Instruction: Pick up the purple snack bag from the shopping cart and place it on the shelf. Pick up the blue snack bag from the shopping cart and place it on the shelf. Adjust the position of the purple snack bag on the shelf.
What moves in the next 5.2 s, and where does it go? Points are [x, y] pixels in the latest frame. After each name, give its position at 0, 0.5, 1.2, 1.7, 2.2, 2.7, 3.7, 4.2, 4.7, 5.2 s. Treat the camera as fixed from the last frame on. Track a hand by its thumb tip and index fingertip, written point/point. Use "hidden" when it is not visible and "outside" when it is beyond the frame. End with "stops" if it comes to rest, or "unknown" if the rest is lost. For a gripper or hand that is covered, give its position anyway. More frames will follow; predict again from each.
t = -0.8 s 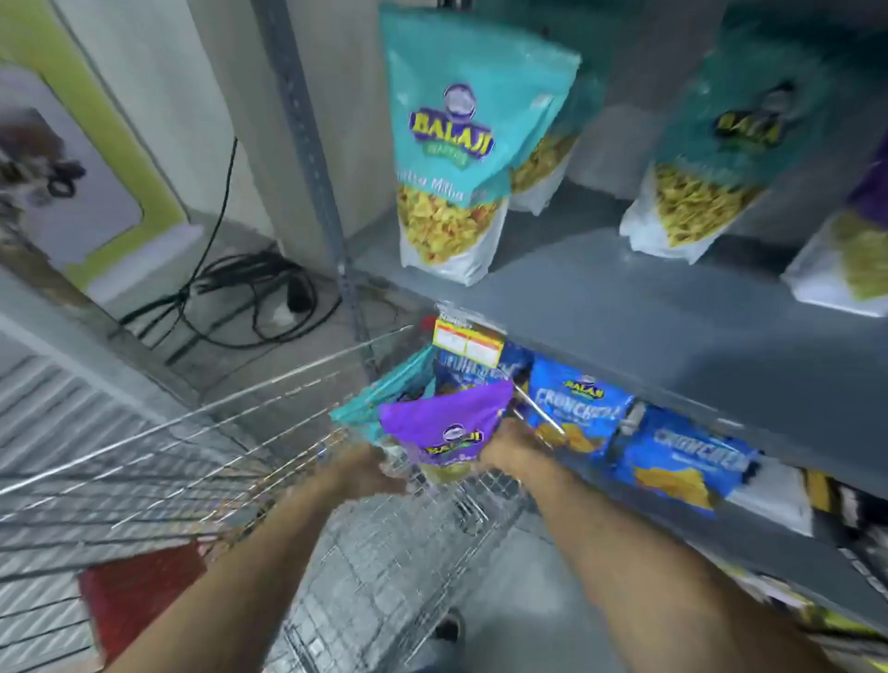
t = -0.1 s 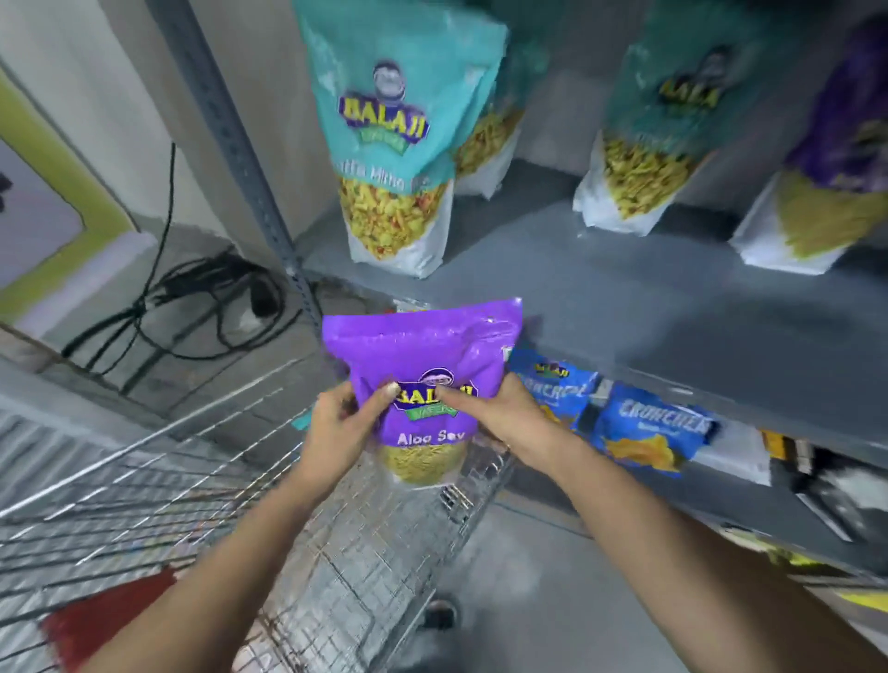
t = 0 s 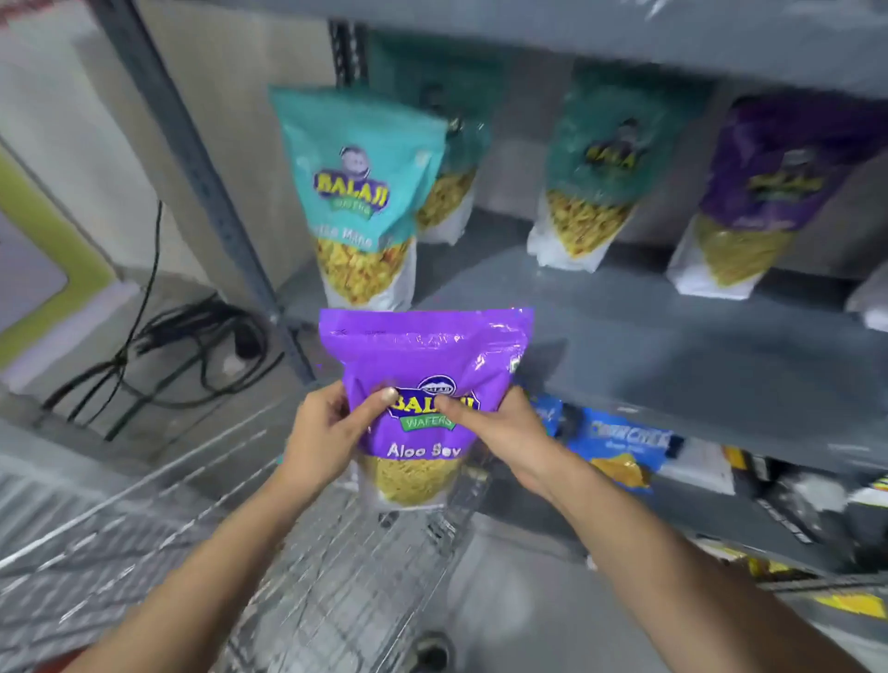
purple Balaji Aloo Sev snack bag: [420, 405] [767, 277] [815, 271] stops
teal Balaji Khatta Mitha snack bag: [288, 449] [288, 449] [288, 449] [288, 449] [316, 426] [475, 394] [592, 208] [587, 217] [569, 229] [568, 233]
left hand: [389, 393]/[395, 397] [733, 245]/[711, 262] [681, 279]/[661, 268] [326, 504]/[331, 510] [324, 454]/[327, 454] [389, 371]/[407, 376] [561, 118]/[549, 116] [542, 305]/[526, 271] [522, 320]/[492, 272] [651, 352]/[622, 362]
right hand: [433, 407]/[438, 386] [797, 270]/[790, 255] [815, 296]/[886, 284] [402, 484]/[417, 472] [357, 439]/[362, 431] [452, 376]/[449, 365] [682, 154]/[685, 146] [546, 339]/[574, 297] [536, 344]/[568, 295] [706, 384]/[736, 399]

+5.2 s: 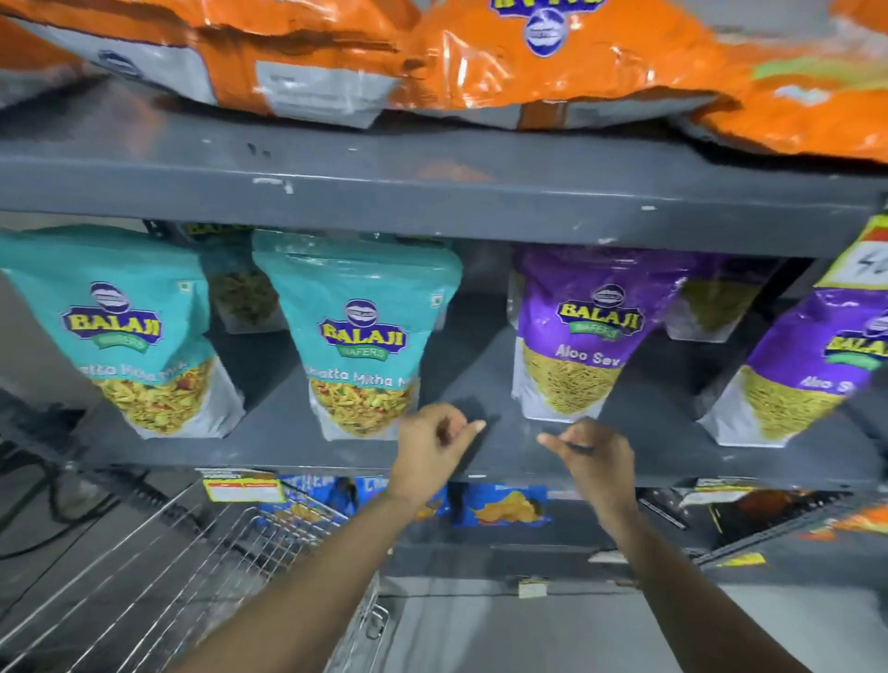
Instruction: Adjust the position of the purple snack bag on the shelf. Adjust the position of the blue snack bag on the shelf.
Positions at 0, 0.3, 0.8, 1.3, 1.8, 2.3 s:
purple Balaji Aloo Sev snack bag: [590, 330] [591, 329] [606, 347] [612, 348] [596, 346] [601, 345]
left hand: [478, 423]/[456, 438] [559, 406]/[534, 362] [569, 429]/[540, 397] [565, 264]/[568, 254] [564, 432]/[542, 384] [455, 453]/[448, 444]
right hand: [538, 438]/[562, 448] [579, 420]/[604, 369] [590, 440]/[603, 392] [685, 269]/[687, 263] [587, 438]/[590, 384] [573, 453]/[587, 439]

